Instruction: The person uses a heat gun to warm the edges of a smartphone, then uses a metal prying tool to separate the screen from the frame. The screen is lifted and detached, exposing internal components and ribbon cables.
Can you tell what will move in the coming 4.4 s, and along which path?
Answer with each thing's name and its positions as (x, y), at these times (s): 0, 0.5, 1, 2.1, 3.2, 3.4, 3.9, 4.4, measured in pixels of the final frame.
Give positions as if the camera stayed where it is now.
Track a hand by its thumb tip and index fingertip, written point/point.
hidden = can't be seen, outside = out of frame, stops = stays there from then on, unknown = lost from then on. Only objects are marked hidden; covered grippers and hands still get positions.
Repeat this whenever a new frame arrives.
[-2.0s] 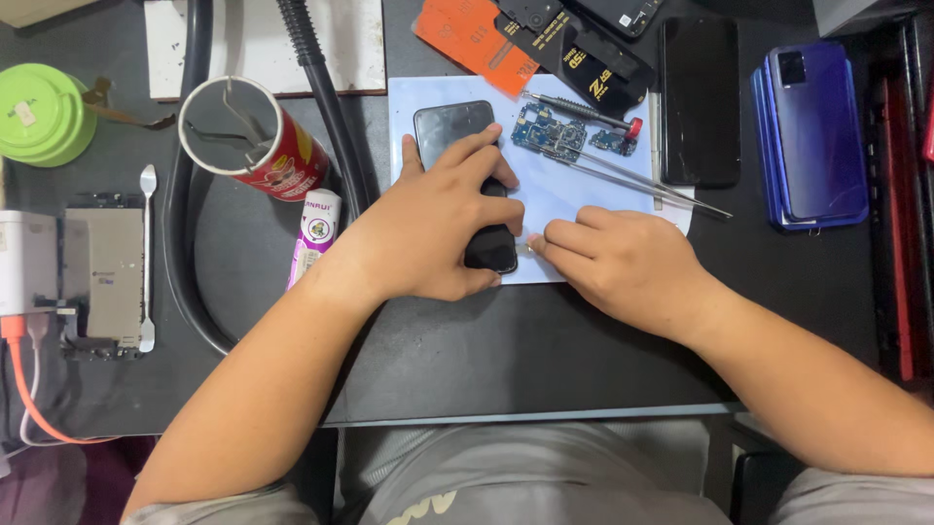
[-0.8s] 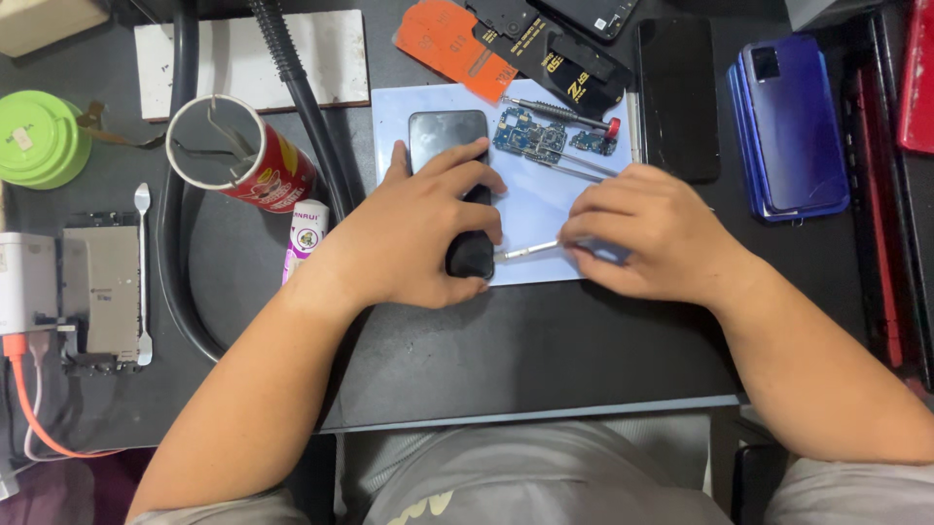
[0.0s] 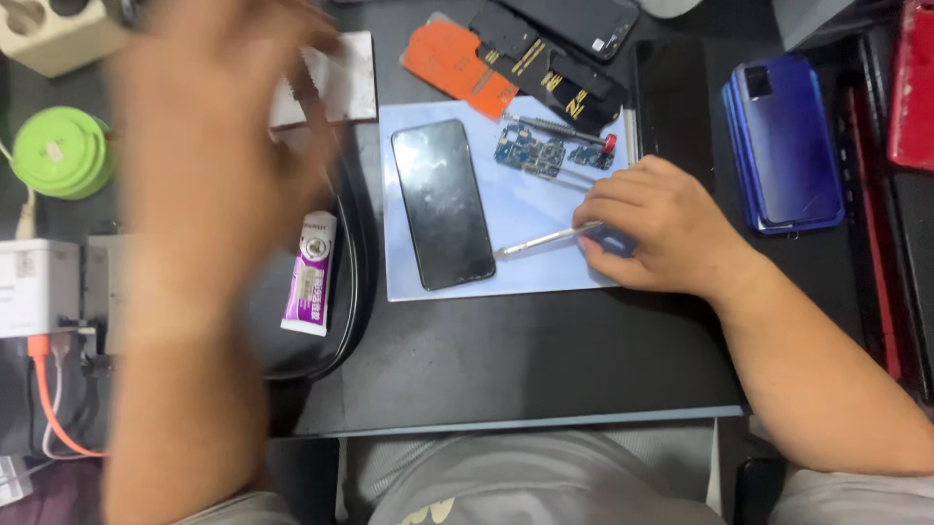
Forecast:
black heat gun with hose: (276, 36) (268, 15) outside (276, 264) (379, 250) (352, 276) (278, 228) (166, 274)
left hand: (313, 126)/(315, 84) outside outside (282, 292)/(276, 307) (445, 396)/(405, 345) (410, 417)/(357, 329) (457, 471)/(377, 392) (145, 351)/(163, 252)
right hand: (584, 243)/(584, 225) (575, 249)/(573, 227) (578, 244)/(575, 227) (568, 236)/(567, 222) (445, 281)/(403, 244) (370, 270)/(303, 241) (366, 200)/(289, 178) (458, 306)/(462, 300)

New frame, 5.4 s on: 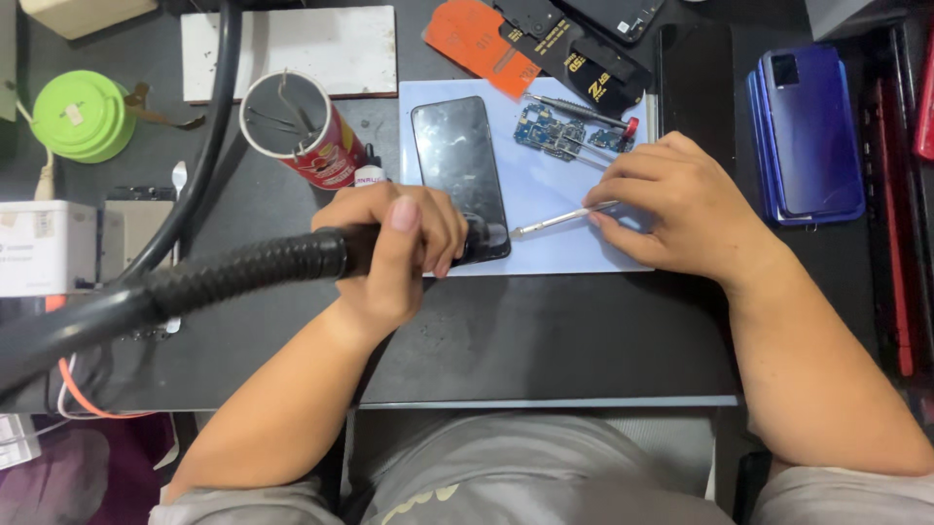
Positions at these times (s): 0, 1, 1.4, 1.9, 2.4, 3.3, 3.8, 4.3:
black heat gun with hose: (397, 246) (370, 238) (383, 247) (394, 250) (393, 255) (390, 243) (379, 232) (388, 248)
left hand: (400, 202)/(403, 248) (345, 184)/(369, 235) (371, 205)/(376, 258) (394, 208)/(392, 260) (377, 213)/(382, 268) (411, 198)/(392, 258) (376, 179)/(373, 237) (385, 201)/(377, 254)

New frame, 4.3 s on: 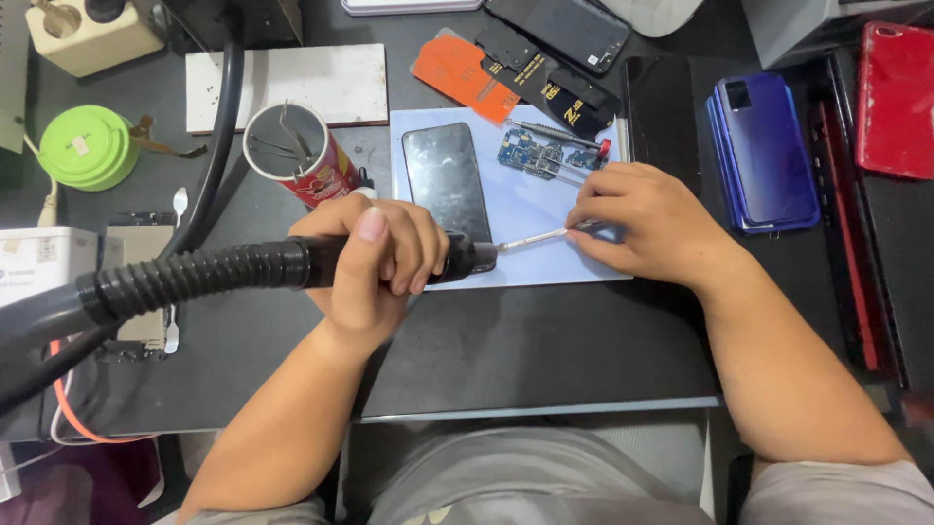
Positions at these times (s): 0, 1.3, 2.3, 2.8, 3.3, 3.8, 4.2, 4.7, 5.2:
black heat gun with hose: (379, 260) (335, 245) (347, 244) (365, 261) (369, 261) (378, 264) (334, 248) (396, 282) (342, 256)
left hand: (376, 216)/(369, 266) (347, 199)/(339, 255) (361, 198)/(354, 250) (380, 220)/(368, 273) (375, 219)/(369, 269) (400, 226)/(382, 275) (349, 211)/(341, 256) (430, 250)/(402, 298) (370, 219)/(361, 266)

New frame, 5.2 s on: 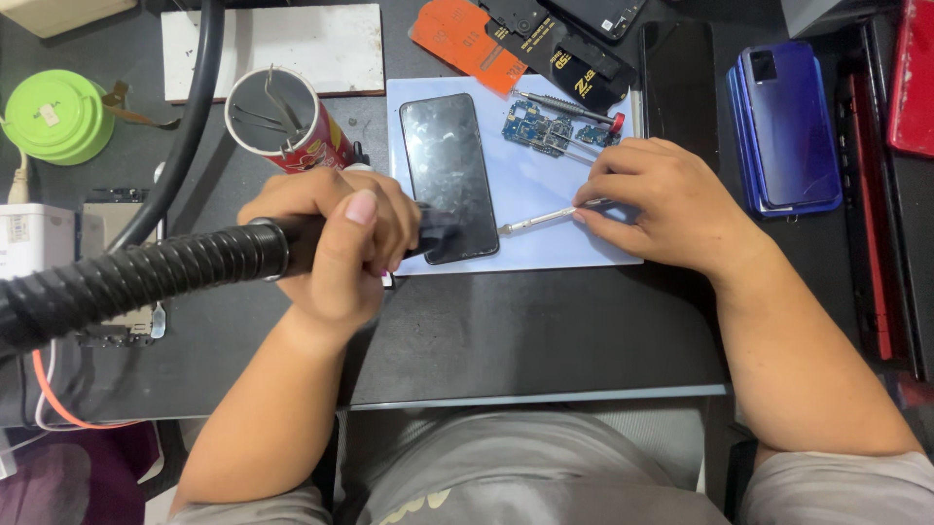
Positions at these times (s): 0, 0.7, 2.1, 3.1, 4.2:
black heat gun with hose: (336, 241) (376, 271) (394, 279) (415, 279) (225, 248)
left hand: (367, 200)/(357, 251) (419, 238)/(384, 283) (435, 246)/(402, 293) (457, 246)/(424, 292) (12, 239)/(99, 267)

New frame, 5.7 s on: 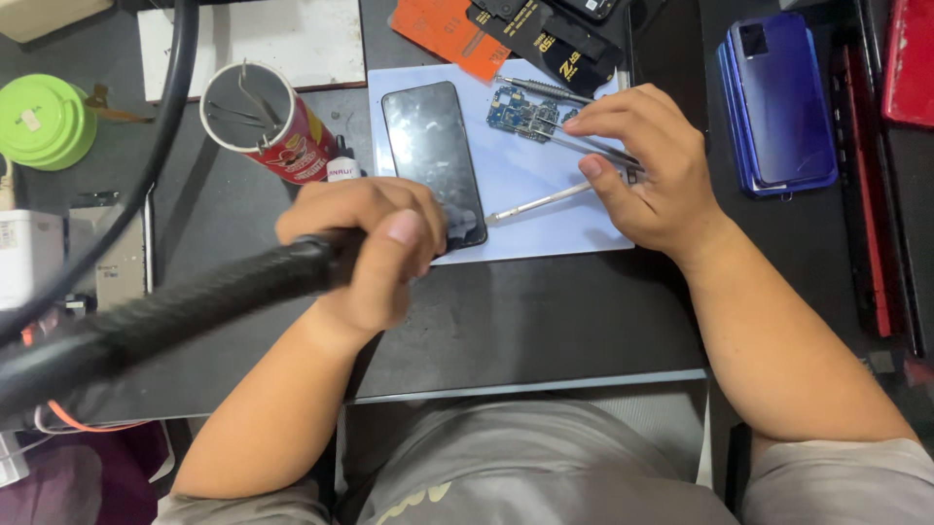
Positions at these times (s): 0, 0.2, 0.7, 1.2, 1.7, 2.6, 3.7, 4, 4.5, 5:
black heat gun with hose: (372, 252) (381, 246) (392, 255) (381, 251) (327, 258) (410, 249) (354, 237) (423, 216) (356, 222) (359, 234)
left hand: (405, 213)/(389, 255) (417, 217)/(397, 260) (430, 225)/(406, 269) (417, 223)/(392, 267) (361, 221)/(352, 265) (447, 214)/(419, 259) (403, 189)/(380, 236) (462, 181)/(439, 220) (392, 182)/(376, 231) (401, 193)/(381, 242)
right hand: (575, 158)/(577, 131) (571, 160)/(572, 136) (566, 167)/(566, 146) (565, 169)/(564, 151) stops

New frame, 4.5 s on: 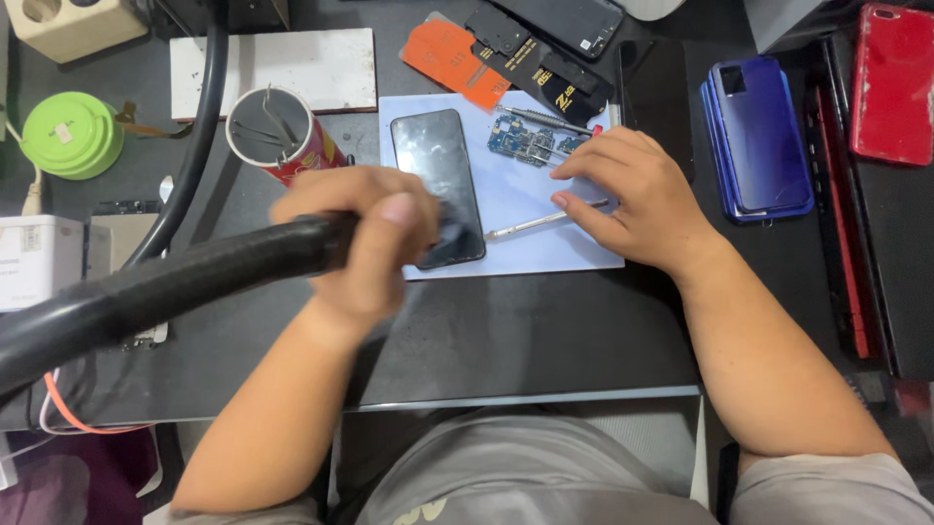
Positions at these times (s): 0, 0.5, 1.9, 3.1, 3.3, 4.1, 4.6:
black heat gun with hose: (372, 238) (375, 249) (309, 300) (430, 274) (403, 287) (383, 296) (113, 213)
left hand: (407, 202)/(390, 247) (415, 213)/(393, 257) (337, 272)/(328, 310) (466, 246)/(434, 282) (437, 256)/(410, 293) (422, 259)/(397, 297) (7, 280)/(109, 203)
right hand: (558, 200)/(563, 179) (558, 199)/(562, 178) (557, 197)/(563, 176) (555, 196)/(559, 174) (555, 196)/(560, 174) (556, 192)/(561, 170) (542, 194)/(539, 178)

